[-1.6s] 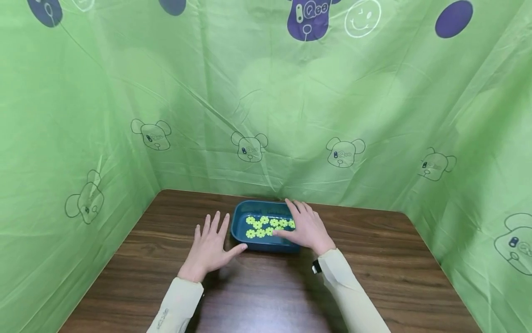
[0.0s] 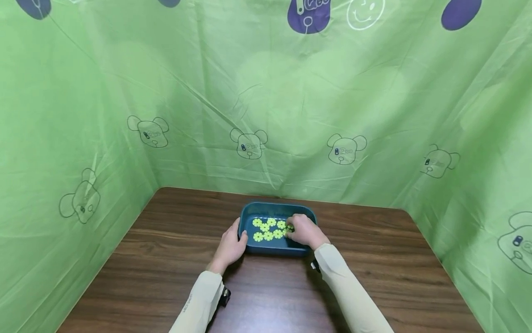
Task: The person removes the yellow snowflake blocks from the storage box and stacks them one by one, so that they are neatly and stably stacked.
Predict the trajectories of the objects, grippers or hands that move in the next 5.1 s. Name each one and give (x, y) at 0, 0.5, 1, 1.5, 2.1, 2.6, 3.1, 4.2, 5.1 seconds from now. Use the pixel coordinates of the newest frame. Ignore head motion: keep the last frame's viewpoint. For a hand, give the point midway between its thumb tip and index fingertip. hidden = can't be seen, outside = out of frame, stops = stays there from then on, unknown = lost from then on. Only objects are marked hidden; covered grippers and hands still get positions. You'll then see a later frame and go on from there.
yellow snowflake block: (287, 232) (287, 232) (288, 233) (288, 235) (293, 223) (329, 214) (332, 232) (329, 236) (329, 236)
right hand: (283, 232) (286, 235) (287, 237) (283, 237) (291, 223) (328, 213) (334, 232) (330, 238) (330, 238)

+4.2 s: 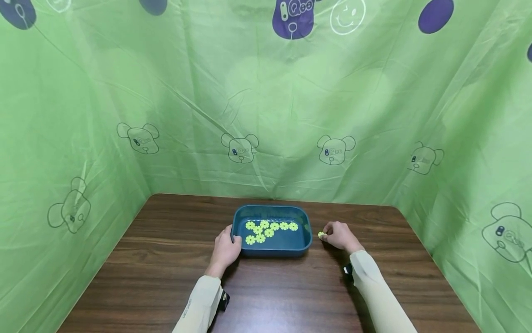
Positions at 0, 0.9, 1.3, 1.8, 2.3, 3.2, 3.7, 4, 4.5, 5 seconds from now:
yellow snowflake block: (269, 233) (269, 233) (269, 233) (269, 233) (269, 233) (269, 233) (276, 220) (305, 203) (324, 227) (323, 233)
right hand: (323, 238) (323, 237) (310, 215) (275, 221) (266, 235) (266, 235) (275, 221) (303, 204) (325, 226) (323, 232)

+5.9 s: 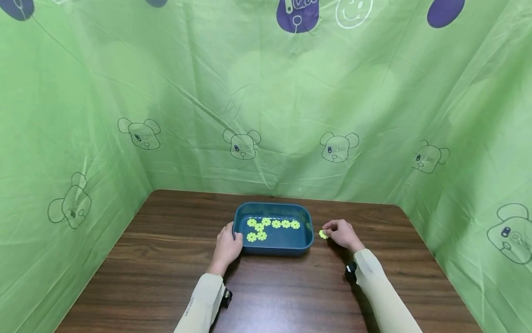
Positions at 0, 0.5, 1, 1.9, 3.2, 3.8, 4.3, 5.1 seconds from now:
yellow snowflake block: (262, 236) (262, 236) (262, 236) (262, 236) (262, 236) (262, 235) (266, 229) (302, 204)
right hand: (323, 233) (324, 232) (324, 233) (298, 207) (263, 240) (263, 239) (265, 232) (301, 202)

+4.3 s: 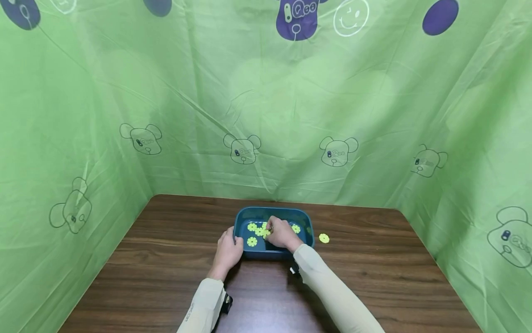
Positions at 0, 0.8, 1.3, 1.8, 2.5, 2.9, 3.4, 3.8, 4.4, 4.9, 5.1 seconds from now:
yellow snowflake block: (266, 233) (302, 208) (324, 220) (325, 233) (324, 236) stops
right hand: (266, 236) (301, 206) (325, 218) (325, 230) (323, 234) (324, 235) (321, 238) (323, 240) (323, 240) (322, 224) (311, 212)

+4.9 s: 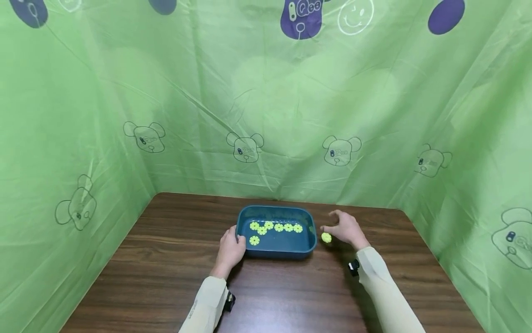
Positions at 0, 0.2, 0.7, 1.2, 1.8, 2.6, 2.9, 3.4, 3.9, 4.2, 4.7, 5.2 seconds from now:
yellow snowflake block: (254, 240) (254, 240) (254, 240) (254, 240) (254, 241) (253, 241) (254, 240) (255, 240) (263, 227) (287, 210) (320, 214) (328, 229)
right hand: (325, 223) (313, 211) (273, 217) (254, 238) (251, 244) (254, 245) (253, 244) (254, 243) (263, 228) (288, 211) (321, 212) (330, 228)

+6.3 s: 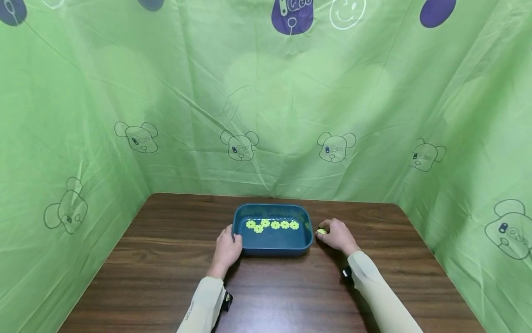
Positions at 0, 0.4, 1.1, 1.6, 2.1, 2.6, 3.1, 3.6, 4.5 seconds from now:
right hand: (318, 232) (319, 231) (320, 234) (319, 235) (319, 234) (316, 218) (275, 209) (258, 228) (255, 230)

